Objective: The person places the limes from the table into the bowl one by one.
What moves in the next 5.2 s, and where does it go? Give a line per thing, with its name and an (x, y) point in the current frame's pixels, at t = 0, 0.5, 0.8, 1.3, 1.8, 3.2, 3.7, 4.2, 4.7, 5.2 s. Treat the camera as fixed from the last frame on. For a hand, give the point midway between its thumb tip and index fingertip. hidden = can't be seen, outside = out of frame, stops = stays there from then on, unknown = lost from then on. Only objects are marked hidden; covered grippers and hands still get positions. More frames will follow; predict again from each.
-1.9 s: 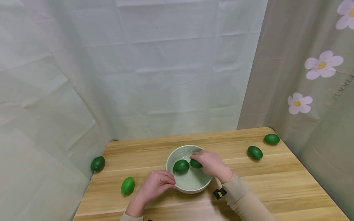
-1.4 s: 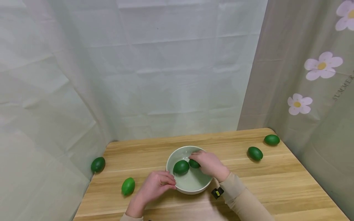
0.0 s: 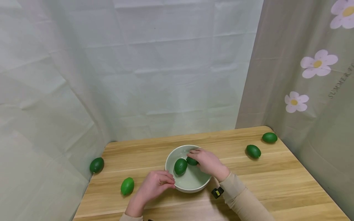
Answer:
right hand: (186, 160) (186, 160) (187, 160) (196, 153) (206, 149) (213, 148) (224, 150) (229, 153) (236, 156) (243, 159)

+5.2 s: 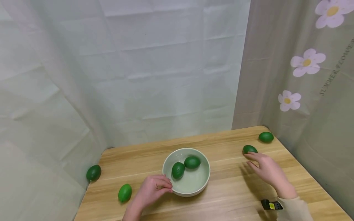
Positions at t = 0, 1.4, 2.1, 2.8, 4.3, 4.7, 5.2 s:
right hand: (240, 159) (247, 153) (246, 153) (245, 153) (244, 150) (241, 150) (241, 149)

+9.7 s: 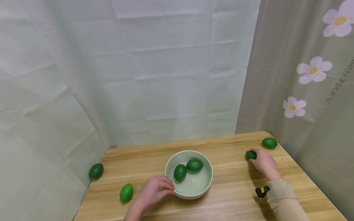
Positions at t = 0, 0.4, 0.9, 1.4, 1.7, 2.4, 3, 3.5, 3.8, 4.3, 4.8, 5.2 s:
dark green lime: (252, 155) (251, 156) (252, 155) (252, 156) (252, 156) (252, 158) (252, 157) (252, 157) (251, 157) (249, 156) (244, 152) (243, 151)
right hand: (246, 155) (245, 156) (245, 156) (245, 155) (245, 156) (245, 157) (245, 156) (245, 156) (244, 156) (242, 155) (236, 151) (237, 150)

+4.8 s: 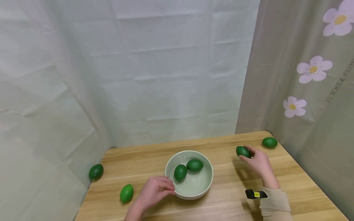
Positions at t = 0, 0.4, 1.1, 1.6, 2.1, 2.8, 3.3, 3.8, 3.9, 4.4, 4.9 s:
dark green lime: (244, 152) (244, 151) (241, 149) (240, 150) (239, 150) (238, 150) (237, 150) (236, 151) (235, 150) (229, 153) (216, 159)
right hand: (237, 151) (237, 150) (235, 149) (233, 148) (232, 149) (231, 149) (230, 149) (229, 149) (229, 149) (222, 152) (208, 159)

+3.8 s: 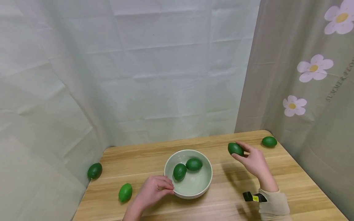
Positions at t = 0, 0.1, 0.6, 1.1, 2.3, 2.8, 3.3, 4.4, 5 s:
dark green lime: (236, 150) (235, 150) (228, 152) (215, 159) (199, 167) (198, 170) (199, 170) (197, 173) (197, 174)
right hand: (228, 148) (228, 148) (221, 151) (208, 158) (189, 167) (189, 171) (190, 171) (189, 174) (189, 175)

